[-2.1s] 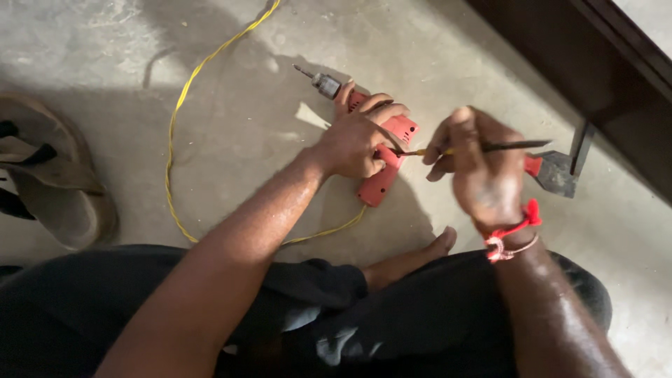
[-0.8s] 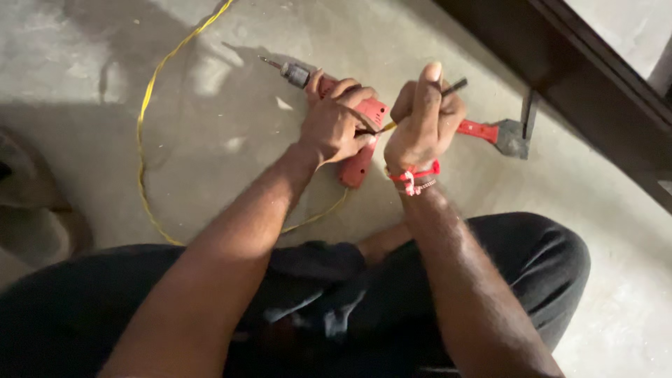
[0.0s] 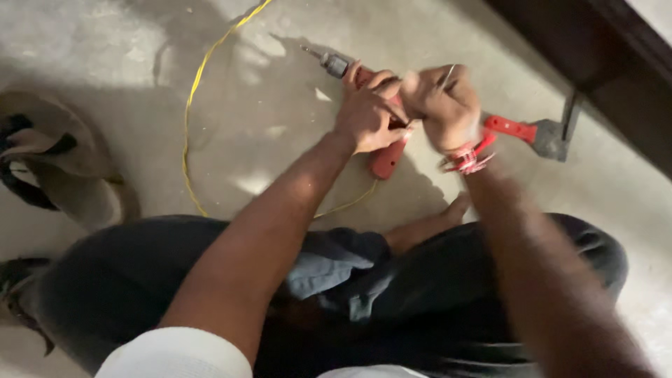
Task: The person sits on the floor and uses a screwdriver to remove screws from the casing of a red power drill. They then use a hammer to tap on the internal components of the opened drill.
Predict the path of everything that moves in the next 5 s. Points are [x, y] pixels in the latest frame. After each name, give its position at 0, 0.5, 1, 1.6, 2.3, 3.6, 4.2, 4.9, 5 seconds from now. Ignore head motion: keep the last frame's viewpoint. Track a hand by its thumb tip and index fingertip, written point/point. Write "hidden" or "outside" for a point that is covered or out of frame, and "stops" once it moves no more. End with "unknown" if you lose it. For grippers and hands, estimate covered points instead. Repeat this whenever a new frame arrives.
red corded power drill: [386, 103] [390, 111] [390, 110] [386, 106] [387, 102] [389, 102] [380, 106] [396, 111] [404, 114]
yellow and black screwdriver: [433, 97] [458, 99] [458, 97] [469, 104] [445, 109] [429, 95] [433, 96] [416, 96] [430, 92]
left hand: [405, 140]/[400, 131] [406, 143]/[402, 131] [431, 124]/[425, 114] [412, 141]/[418, 119] [408, 129]/[411, 121] [414, 136]/[404, 130] [409, 137]/[402, 127] [418, 134]/[418, 115] [422, 128]/[420, 103]
right hand: [433, 73]/[432, 97] [437, 99]/[448, 95] [437, 107]/[440, 100] [496, 56]/[471, 110] [465, 84]/[447, 124] [433, 68]/[442, 106] [435, 67]/[438, 104] [417, 91]/[413, 107] [411, 76]/[423, 104]

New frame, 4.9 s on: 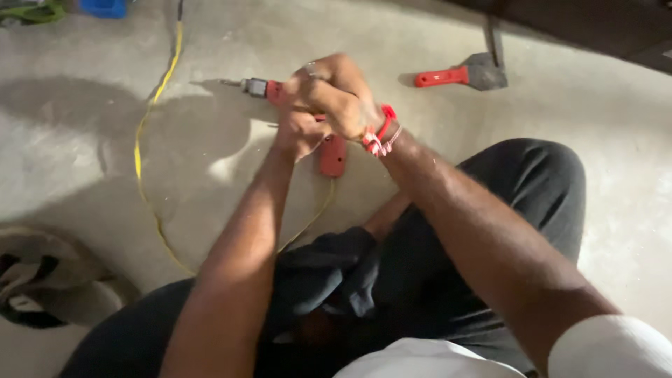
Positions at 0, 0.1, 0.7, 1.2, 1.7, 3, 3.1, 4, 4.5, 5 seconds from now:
red corded power drill: [318, 108] [326, 108] [333, 118] [330, 119] [328, 113] [331, 114] [332, 114] [326, 117] stops
yellow and black screwdriver: [315, 92] [323, 85] [375, 83] [346, 91] [337, 103] [360, 89] [366, 85] [338, 98] [351, 93] [349, 91]
left hand: [348, 120]/[339, 103] [348, 114]/[336, 91] [358, 124]/[355, 121] [357, 131]/[351, 126] [355, 131]/[346, 119] [355, 131]/[345, 126] [353, 129]/[345, 128] [350, 131]/[338, 126] [341, 126]/[338, 123] [343, 128]/[339, 125]
right hand: [312, 88]/[319, 104] [297, 79]/[323, 98] [365, 60]/[366, 74] [333, 75]/[334, 90] [314, 94]/[349, 100] [363, 96]/[370, 92] [361, 97]/[363, 93] [335, 101]/[335, 84] [360, 73]/[348, 81] [357, 69]/[344, 90]

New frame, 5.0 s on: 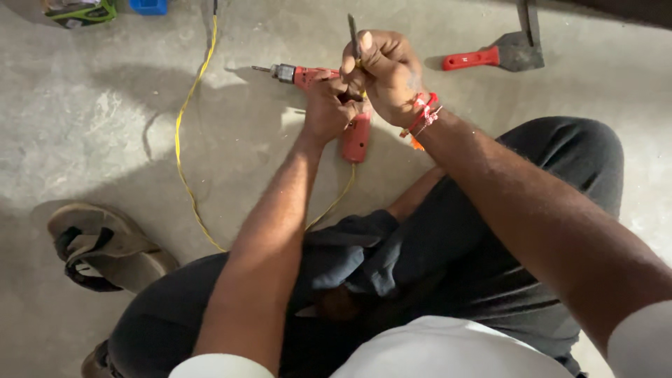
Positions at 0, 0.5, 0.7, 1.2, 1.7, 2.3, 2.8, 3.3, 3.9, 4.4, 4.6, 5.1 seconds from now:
red corded power drill: [342, 91] [341, 89] [332, 87] [337, 89] [333, 80] [323, 88] [317, 83] [321, 81] [320, 80] [320, 76] [319, 73] [315, 82]
yellow and black screwdriver: [358, 59] [368, 45] [365, 44] [381, 44] [370, 72] [389, 53] [389, 65] outside [350, 7] outside [345, 6] [345, 14]
left hand: [362, 102]/[358, 99] [367, 101]/[359, 95] [363, 98]/[351, 99] [338, 89]/[342, 72] [343, 129]/[353, 113] [289, 95]/[276, 86] [334, 86]/[320, 53] [348, 91]/[344, 61] [348, 89]/[344, 64] [347, 90]/[344, 60] [345, 90]/[343, 66] [343, 88]/[341, 67]
right hand: [366, 34]/[354, 58] [372, 36]/[355, 40] [368, 37]/[348, 32] [382, 39]/[374, 30] [370, 75]/[368, 67] [390, 55]/[382, 47] [385, 57]/[388, 52] outside [339, 17]/outside outside/[346, 7] [326, 11]/[358, 30] outside/[344, 16]

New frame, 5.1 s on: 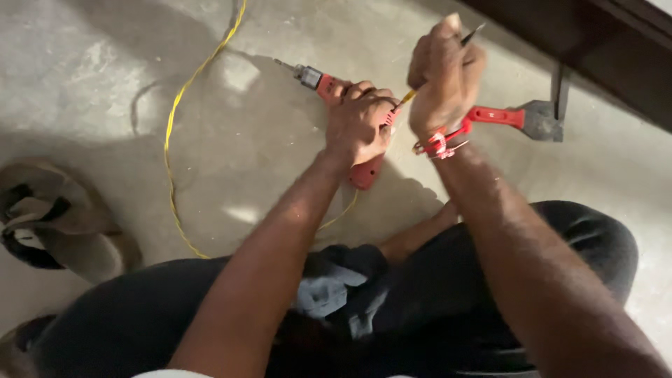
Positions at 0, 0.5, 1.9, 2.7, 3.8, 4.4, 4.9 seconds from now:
red corded power drill: [364, 113] [369, 111] [378, 121] [374, 116] [365, 113] [369, 122] [373, 115]
yellow and black screwdriver: [438, 69] [435, 53] [465, 82] [465, 74] [442, 78] [441, 87] [451, 73]
left hand: [390, 127]/[395, 107] [394, 126]/[399, 107] [403, 133]/[407, 120] [417, 111]/[414, 112] [417, 106]/[405, 106] [418, 113]/[402, 113] [418, 108]/[410, 108]
right hand: [454, 25]/[434, 70] [437, 17]/[427, 43] [447, 74]/[447, 98] [450, 80]/[456, 102] [485, 28]/[446, 59] [482, 41]/[451, 71] [456, 38]/[469, 76]

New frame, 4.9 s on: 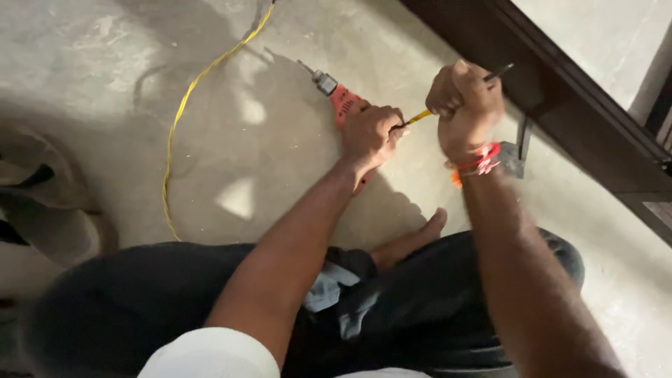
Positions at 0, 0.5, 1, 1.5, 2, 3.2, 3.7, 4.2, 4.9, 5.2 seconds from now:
yellow and black screwdriver: [454, 99] [445, 100] [459, 102] [450, 90] [449, 103] [452, 117] [454, 110] [440, 103] [431, 105] [446, 102]
left hand: [409, 127]/[401, 126] [404, 125]/[397, 123] [408, 123]/[398, 121] [407, 132]/[392, 132] [405, 130]/[393, 129] [404, 139]/[399, 123] [396, 142]/[393, 122] [392, 145]/[389, 126] stops
right hand: [465, 69]/[467, 105] [467, 61]/[433, 77] [507, 54]/[474, 86] [471, 47]/[469, 92] [473, 58]/[453, 100] [442, 101]/[429, 117] [492, 68]/[461, 100] [431, 84]/[438, 117] [418, 111]/[417, 119] [444, 67]/[423, 106]

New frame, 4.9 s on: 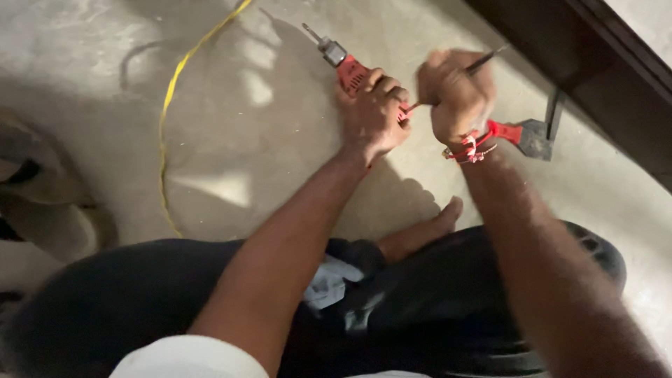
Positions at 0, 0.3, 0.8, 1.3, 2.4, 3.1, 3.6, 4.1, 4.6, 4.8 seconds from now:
yellow and black screwdriver: [454, 81] [471, 78] [467, 77] [476, 87] [456, 91] [418, 87] [458, 102] [462, 88] [467, 78] [470, 65]
left hand: [405, 121]/[402, 104] [404, 125]/[404, 107] [403, 127]/[404, 107] [402, 126]/[401, 105] [400, 126]/[398, 110] [400, 123]/[393, 119] [411, 122]/[401, 117] stops
right hand: [438, 88]/[435, 97] [473, 35]/[444, 82] [454, 59]/[482, 88] [483, 56]/[473, 85] [456, 70]/[441, 68] [399, 86]/[398, 94] [490, 48]/[473, 75] [509, 61]/[478, 73] [528, 50]/[493, 65] [532, 27]/[483, 52]

